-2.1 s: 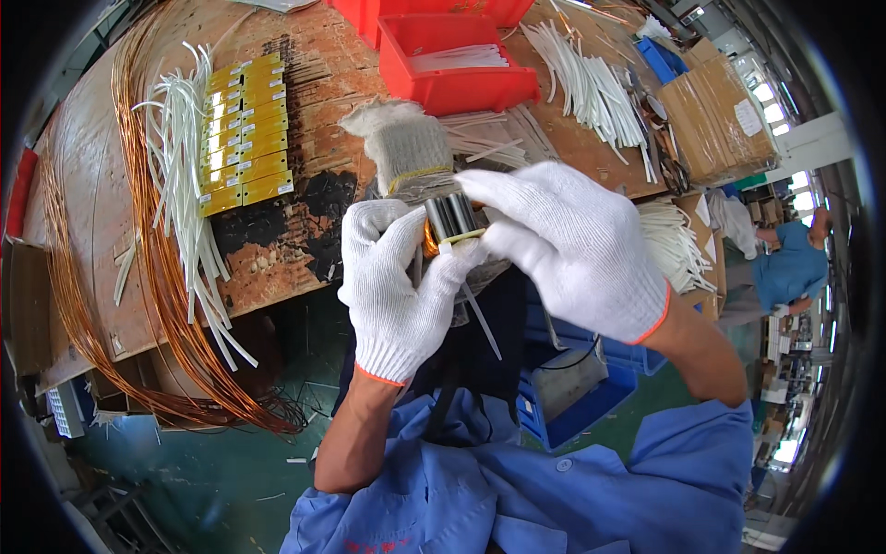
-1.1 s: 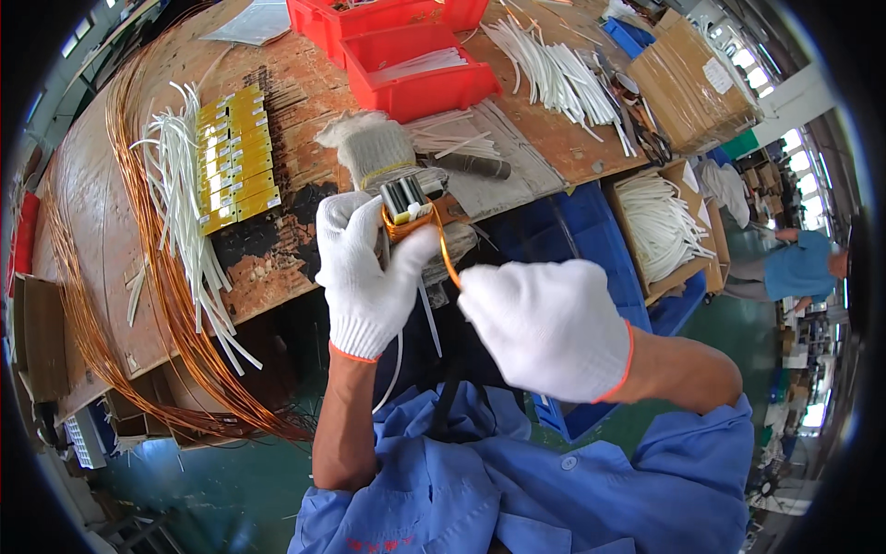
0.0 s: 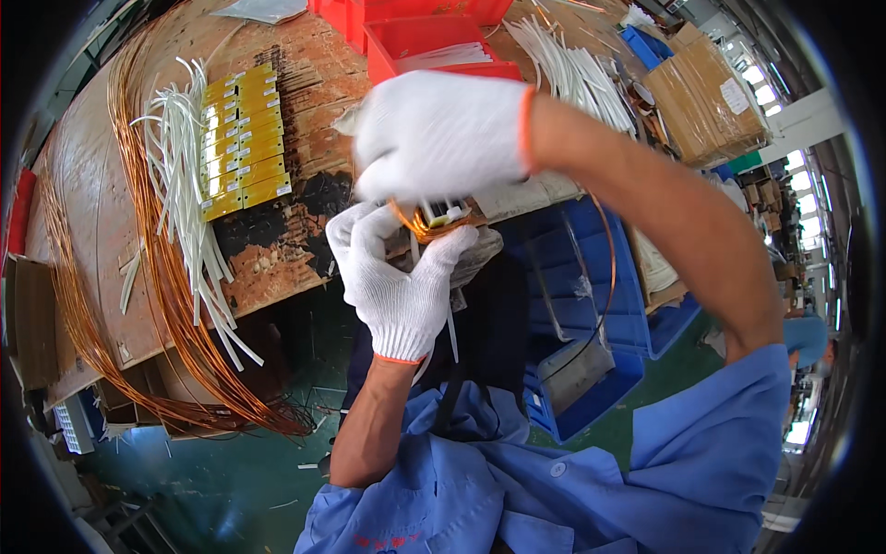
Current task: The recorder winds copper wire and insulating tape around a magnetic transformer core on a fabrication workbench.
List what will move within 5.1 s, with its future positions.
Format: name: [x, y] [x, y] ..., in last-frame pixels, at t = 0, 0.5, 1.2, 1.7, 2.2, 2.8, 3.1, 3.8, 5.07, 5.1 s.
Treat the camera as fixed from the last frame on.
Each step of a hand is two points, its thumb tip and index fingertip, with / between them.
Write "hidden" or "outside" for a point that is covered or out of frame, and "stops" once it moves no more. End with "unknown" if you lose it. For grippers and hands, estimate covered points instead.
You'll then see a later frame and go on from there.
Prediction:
copper wire strand: [401, 216] hidden hidden [432, 264] [485, 244] [461, 222] [399, 229] [460, 270] [487, 301] [487, 315]
left hand: [456, 235]/[402, 211] [447, 249]/[400, 221] [454, 238]/[402, 221] [470, 244]/[398, 213] [472, 254]/[412, 207] [455, 242]/[402, 207] [446, 265]/[395, 227] [440, 240]/[400, 206] [426, 238]/[397, 208] [424, 237]/[393, 207]
right hand: [393, 206]/[411, 196] [383, 281]/[378, 262] [386, 242]/[392, 215] [441, 345]/[439, 317] [510, 291]/[504, 285] [480, 231]/[490, 232] [429, 321]/[409, 295] [495, 320]/[499, 313] [576, 359]/[562, 355] [554, 368]/[536, 366]

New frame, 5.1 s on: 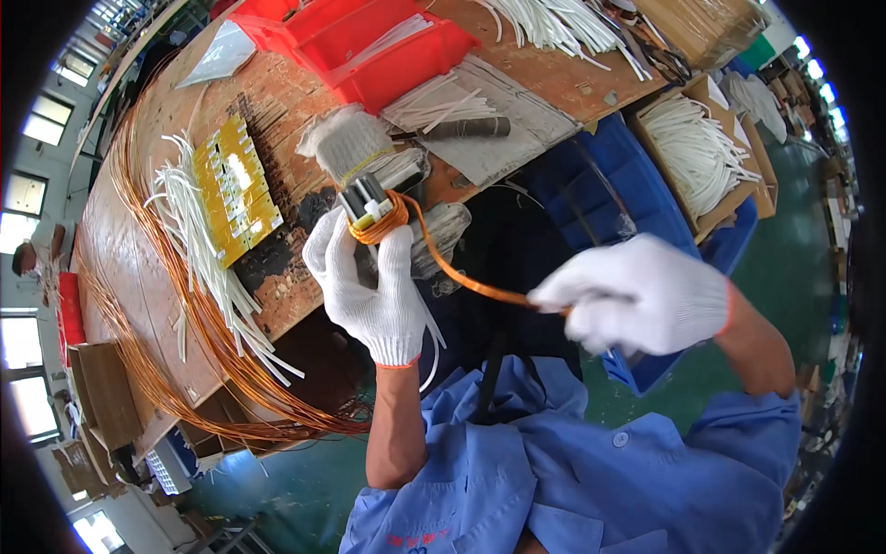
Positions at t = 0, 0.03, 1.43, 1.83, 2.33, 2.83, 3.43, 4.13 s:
copper wire strand: [464, 281] [467, 295] [398, 221] [392, 270] [465, 226] [401, 215] [374, 214] [375, 199]
left hand: [402, 228]/[363, 209] [400, 228]/[361, 209] [435, 224]/[364, 202] [452, 233]/[364, 196] [457, 229]/[371, 188] [433, 217]/[365, 191] [433, 220]/[373, 195] [425, 221]/[371, 200]
right hand: [578, 330]/[566, 324] [551, 344]/[538, 340] [392, 169]/[425, 175] [424, 340]/[425, 319] [496, 276]/[489, 267] [405, 176]/[435, 172] [360, 181]/[388, 173] [364, 170]/[399, 166]

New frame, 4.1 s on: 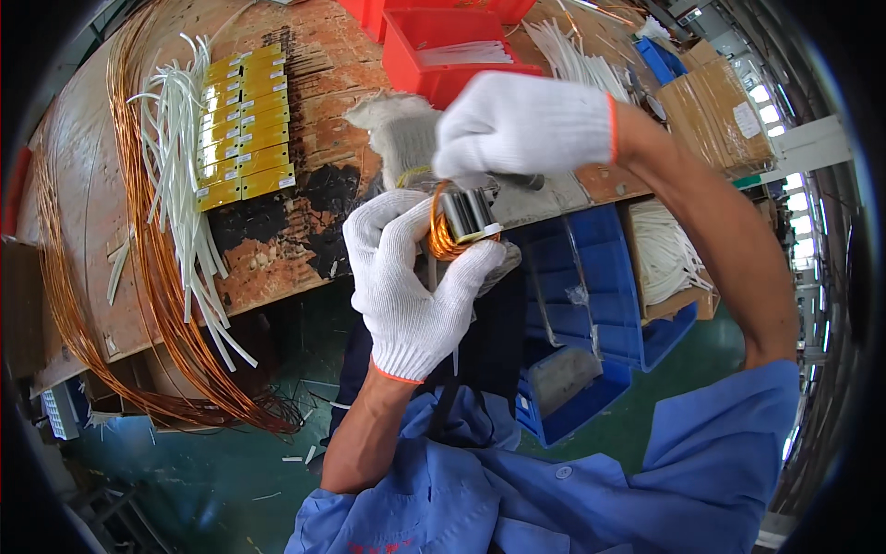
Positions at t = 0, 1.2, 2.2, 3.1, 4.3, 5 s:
copper wire strand: [438, 208] [467, 313] [518, 311] [644, 358] [572, 380] [679, 416]
white insulating sleeve: hidden hidden [617, 137] [665, 439] [640, 452] [635, 462]
left hand: [477, 248]/[436, 208] [548, 407]/[554, 407] [565, 385]/[585, 378] [641, 412]/[637, 404] [631, 459]/[617, 458] [651, 457]/[639, 452]
right hand: [446, 175]/[471, 185] [601, 128]/[606, 122] [613, 161]/[603, 152] [629, 420]/[640, 407] [601, 469]/[616, 458] [627, 468]/[638, 455]

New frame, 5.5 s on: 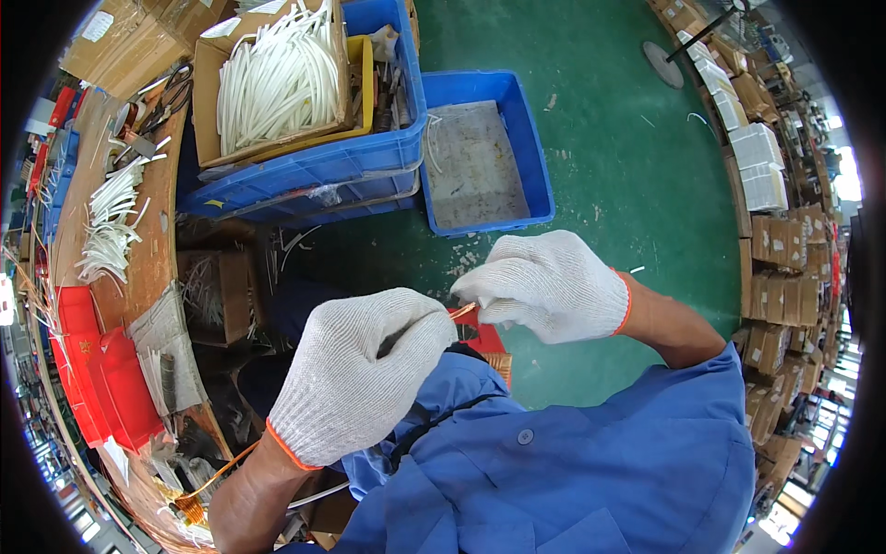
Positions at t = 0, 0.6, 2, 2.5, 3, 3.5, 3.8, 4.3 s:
copper wire strand: [233, 461] [233, 463] [240, 452] [237, 453] [238, 451] [242, 447] [244, 444] [265, 438]
left hand: [446, 326]/[440, 326] [444, 328]/[440, 327] [446, 322]/[445, 310] [446, 321]/[445, 310] [443, 320]/[445, 308] [440, 318]/[440, 303] [439, 314]/[439, 304] [447, 297]/[444, 311]
right hand: [485, 321]/[467, 296] [483, 324]/[462, 304] [486, 304]/[464, 288] [486, 306]/[462, 293] [481, 318]/[458, 298] [474, 314]/[457, 295] [470, 313]/[454, 293] [484, 289]/[462, 273]

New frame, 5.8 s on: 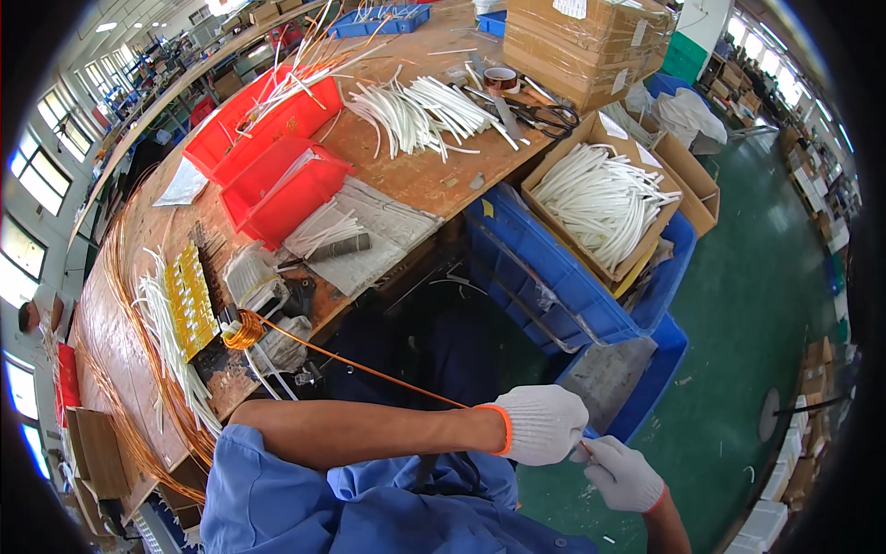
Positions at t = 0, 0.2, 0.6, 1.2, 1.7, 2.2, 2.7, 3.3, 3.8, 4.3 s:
copper wire strand: [381, 374] [381, 375] [384, 380] [380, 383] [477, 411] [394, 371] [368, 360] [273, 332] [403, 494] [260, 330]
white insulating sleeve: [588, 453] [580, 451] [580, 449] hidden hidden [547, 399] [448, 382] [334, 385] [313, 411] [223, 429]
left hand: [570, 435]/[554, 437] [566, 440]/[550, 442] [559, 452]/[547, 450] [554, 451]/[546, 445] [446, 413]/[442, 410] [322, 359]/[331, 357] [325, 357]/[338, 350] [322, 364]/[353, 388] [266, 332]/[287, 340] [246, 337]/[233, 311]
right hand: [588, 473]/[578, 443] [583, 469]/[573, 446] [568, 464]/[564, 459] [576, 453]/[569, 456] [499, 430]/[501, 422] [435, 404]/[436, 399] [529, 414]/[525, 403] [534, 523]/[519, 520] [530, 534]/[503, 533] [321, 450]/[320, 432]

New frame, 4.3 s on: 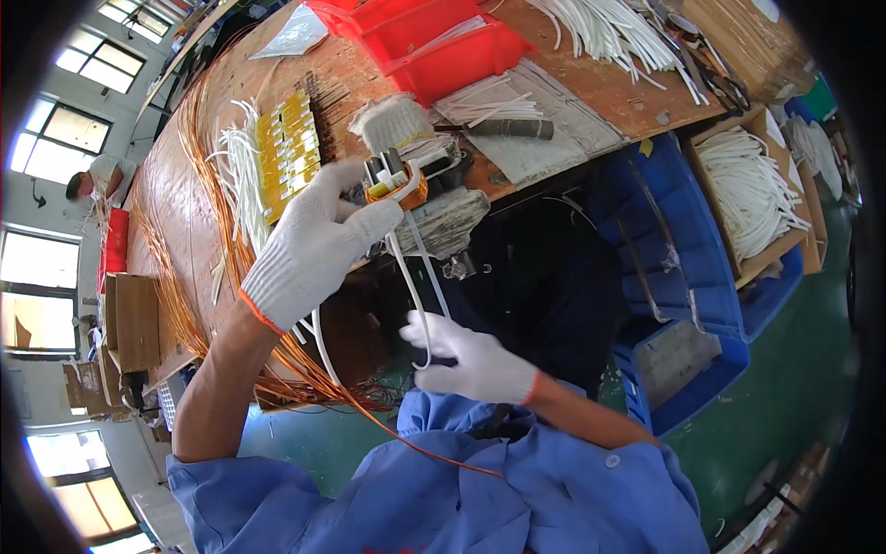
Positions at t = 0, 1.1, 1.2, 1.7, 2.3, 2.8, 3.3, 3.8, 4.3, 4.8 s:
white insulating sleeve: [317, 325] [392, 219] [391, 218] [390, 208] [390, 196] [392, 215] [382, 211] [279, 327] [293, 337] hidden
transformer core with copper coil: [393, 179] [393, 179] [393, 179] [393, 179] [393, 179] [393, 179] [393, 179] [392, 171] [407, 174] [417, 176]
translucent cable tie: [428, 263] [415, 221] [410, 218] [406, 199] [399, 171] [417, 277] [417, 277] [425, 286] [432, 294] [449, 298]
left hand: [385, 205]/[363, 169] [399, 237]/[385, 151] [399, 236]/[385, 150] [395, 234]/[377, 147] [389, 237]/[379, 150] [395, 229]/[384, 148] [366, 189]/[384, 151] [418, 189]/[383, 173] [458, 181]/[395, 161] [440, 191]/[398, 185]
right hand: [435, 364]/[431, 339] [420, 247]/[420, 264] [416, 240]/[417, 261] [377, 202]/[389, 166] [367, 244]/[366, 250] [452, 329]/[450, 336] [472, 284]/[476, 259] [394, 269]/[378, 261] [489, 260]/[479, 264] [479, 253]/[500, 270]

